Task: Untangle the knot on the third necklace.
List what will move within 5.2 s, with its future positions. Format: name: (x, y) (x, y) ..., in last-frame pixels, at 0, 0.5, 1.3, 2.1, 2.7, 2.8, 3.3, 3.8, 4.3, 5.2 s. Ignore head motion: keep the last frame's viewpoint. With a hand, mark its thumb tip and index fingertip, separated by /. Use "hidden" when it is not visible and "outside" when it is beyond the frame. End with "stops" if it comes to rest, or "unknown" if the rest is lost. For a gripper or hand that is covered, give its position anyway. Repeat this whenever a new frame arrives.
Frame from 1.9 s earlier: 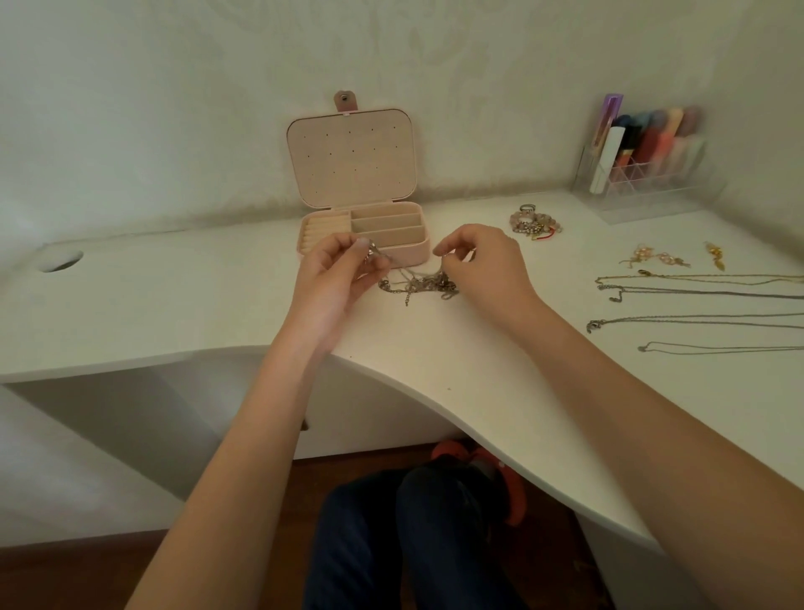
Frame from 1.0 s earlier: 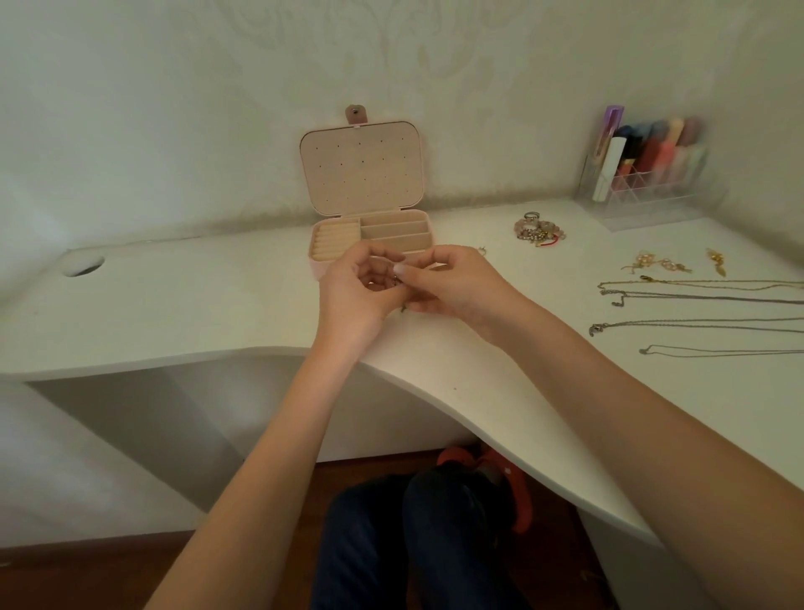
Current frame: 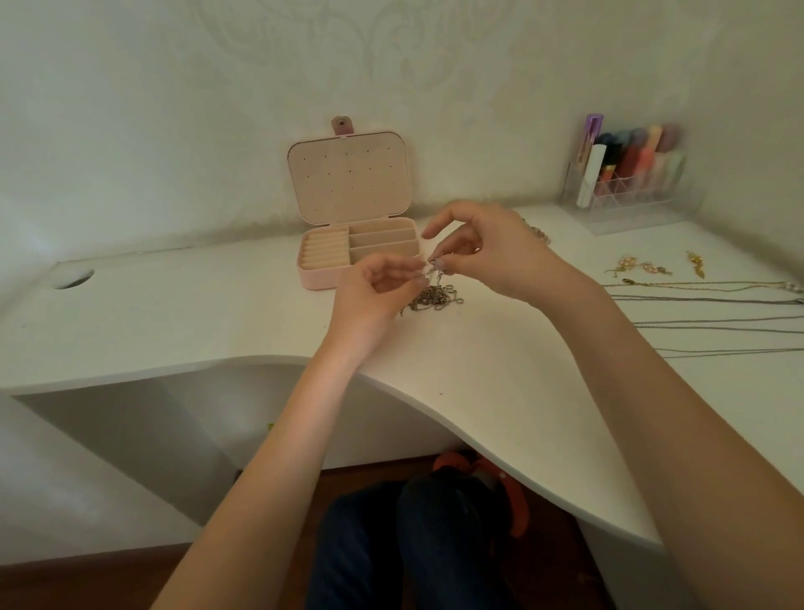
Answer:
tangled silver necklace chains: (433, 296) (431, 297) (411, 304) (371, 277) (361, 282) (359, 285) (359, 283) (351, 285) (340, 267) (371, 288)
left hand: (424, 281)/(420, 265) (427, 266)/(425, 268) (401, 276)/(382, 275) (350, 235)/(361, 287) (356, 234)/(359, 258) (359, 230)/(361, 255) (346, 240)/(343, 272) (356, 268)/(348, 274) (321, 265)/(325, 264) (335, 271)/(324, 297)
right hand: (436, 264)/(426, 237) (440, 249)/(426, 231) (477, 221)/(461, 188) (510, 199)/(488, 166) (506, 209)/(490, 171) (508, 205)/(498, 168) (499, 224)/(468, 210) (450, 232)/(446, 251) (461, 228)/(463, 254) (482, 244)/(484, 264)

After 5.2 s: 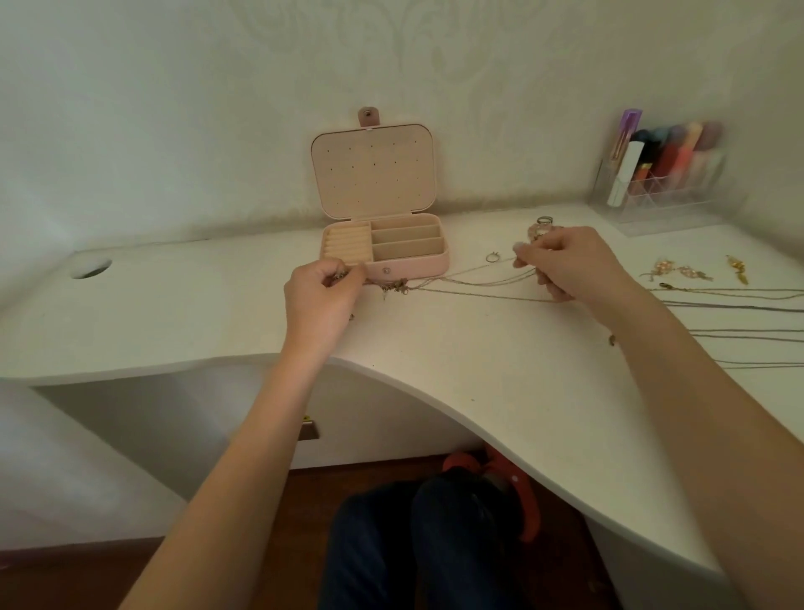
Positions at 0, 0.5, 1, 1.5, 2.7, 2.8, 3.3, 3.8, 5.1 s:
tangled silver necklace chains: (396, 287) (417, 295) (411, 291) (390, 282) (401, 285) (400, 287) (396, 288) (400, 289) (404, 294)
left hand: (359, 268)/(347, 295) (409, 279)/(372, 279) (422, 290)/(390, 274) (412, 290)/(386, 283) (404, 290)/(394, 268) (399, 288)/(388, 271) (383, 291)/(378, 271) (400, 282)/(388, 269) (409, 277)/(406, 276)
right hand: (513, 243)/(514, 265) (426, 269)/(423, 275) (416, 275)/(426, 282) (408, 277)/(412, 286) (419, 261)/(420, 272) (419, 260)/(418, 272) (424, 258)/(431, 270) (403, 281)/(412, 281) (431, 250)/(428, 263)

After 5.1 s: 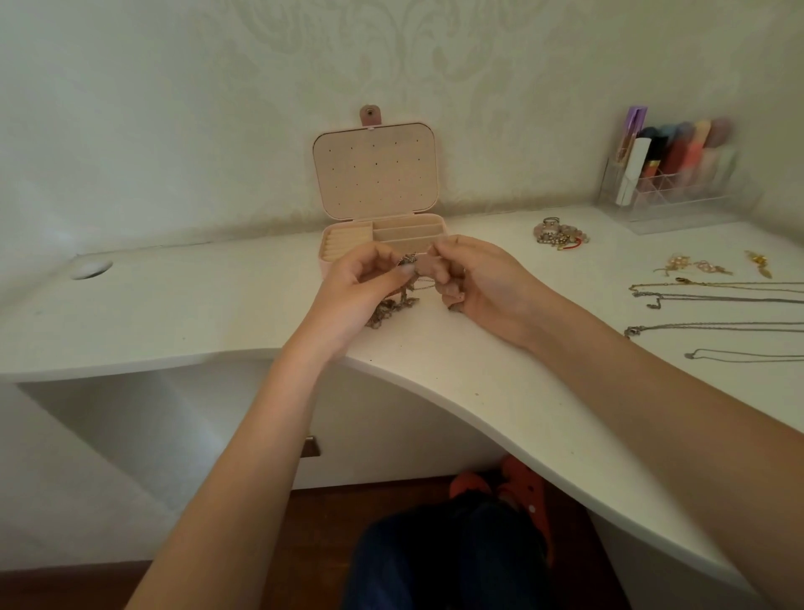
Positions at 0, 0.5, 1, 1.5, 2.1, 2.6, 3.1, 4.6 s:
left hand: (410, 269)/(406, 268) (398, 266)/(383, 263) (399, 275)/(385, 253) (411, 269)/(411, 274) (402, 271)/(402, 271) (398, 271)/(406, 269) (397, 267)/(419, 250) (405, 276)/(416, 275)
right hand: (433, 242)/(430, 254) (401, 266)/(419, 270) (412, 264)/(410, 268) (415, 259)/(411, 266) (420, 249)/(417, 267) (425, 249)/(431, 251) (409, 259)/(404, 265) (414, 260)/(419, 268)

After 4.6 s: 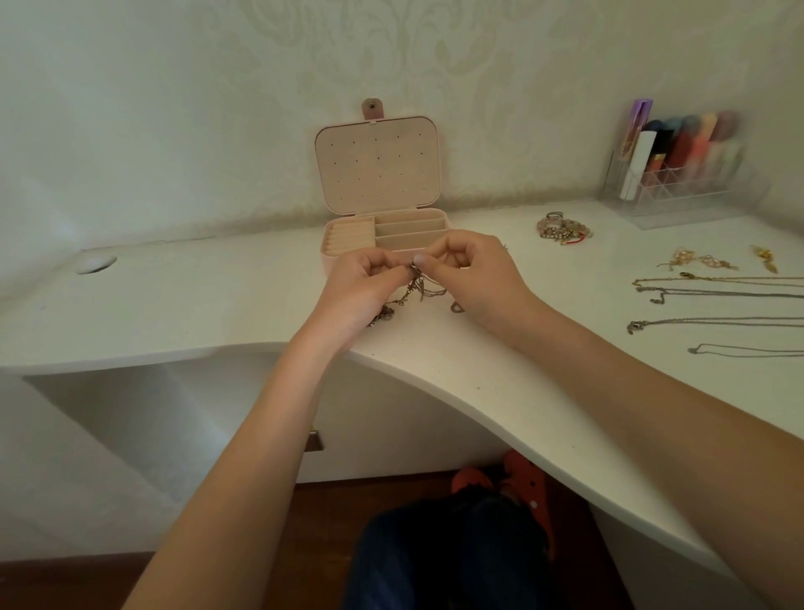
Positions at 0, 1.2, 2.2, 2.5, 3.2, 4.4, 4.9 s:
left hand: (407, 271)/(418, 270) (415, 269)/(415, 264) (400, 267)/(399, 276) (396, 266)/(401, 267) (406, 275)/(401, 274) (416, 278)/(408, 277) (420, 251)/(416, 264)
right hand: (416, 255)/(421, 263) (412, 266)/(414, 280) (426, 242)/(412, 263) (428, 245)/(422, 265) (419, 255)/(419, 260) (419, 249)/(425, 264) (415, 242)/(423, 260)

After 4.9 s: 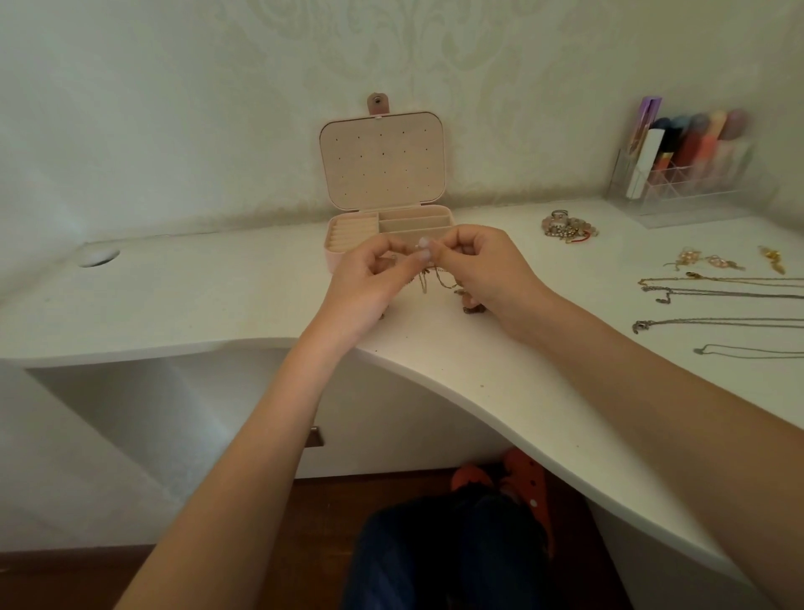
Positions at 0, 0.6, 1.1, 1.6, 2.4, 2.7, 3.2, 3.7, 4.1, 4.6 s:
tangled silver necklace chains: (428, 272) (423, 270) (411, 261) (410, 258) (390, 257) (384, 261) (396, 259) (402, 260) (406, 252) (396, 247)
left hand: (424, 247)/(420, 260) (409, 267)/(404, 278) (405, 257)/(396, 259) (402, 251)/(421, 238) (364, 245)/(373, 255) (372, 236)/(366, 247) (390, 231)/(395, 231) (404, 231)/(405, 235) (361, 214)/(396, 251) (314, 190)/(360, 243)
right hand: (420, 239)/(427, 257) (438, 210)/(449, 256) (430, 223)/(437, 249) (426, 236)/(407, 248) (421, 241)/(408, 268) (412, 266)/(411, 261) (413, 248)/(416, 267) (420, 248)/(419, 254) (438, 227)/(436, 240) (463, 180)/(490, 233)

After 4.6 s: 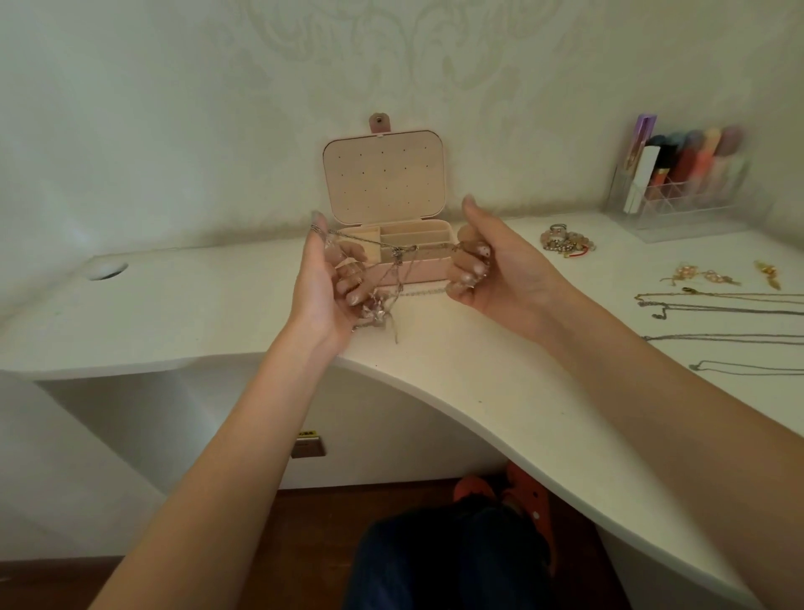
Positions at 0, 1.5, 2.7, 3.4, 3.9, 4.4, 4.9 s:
tangled silver necklace chains: (396, 264) (394, 290) (398, 301) (399, 298) (441, 304) (450, 278) (483, 301)
left hand: (317, 209)/(361, 259) (339, 219)/(355, 236) (351, 243)/(372, 258) (378, 231)/(396, 239) (404, 271)/(406, 268) (397, 252)/(403, 265) (469, 282)/(464, 297)
right hand: (461, 200)/(487, 251) (441, 253)/(454, 264) (456, 293)/(485, 298) (423, 302)/(424, 307) (449, 222)/(444, 230) (477, 207)/(461, 199) (484, 203)/(468, 199)

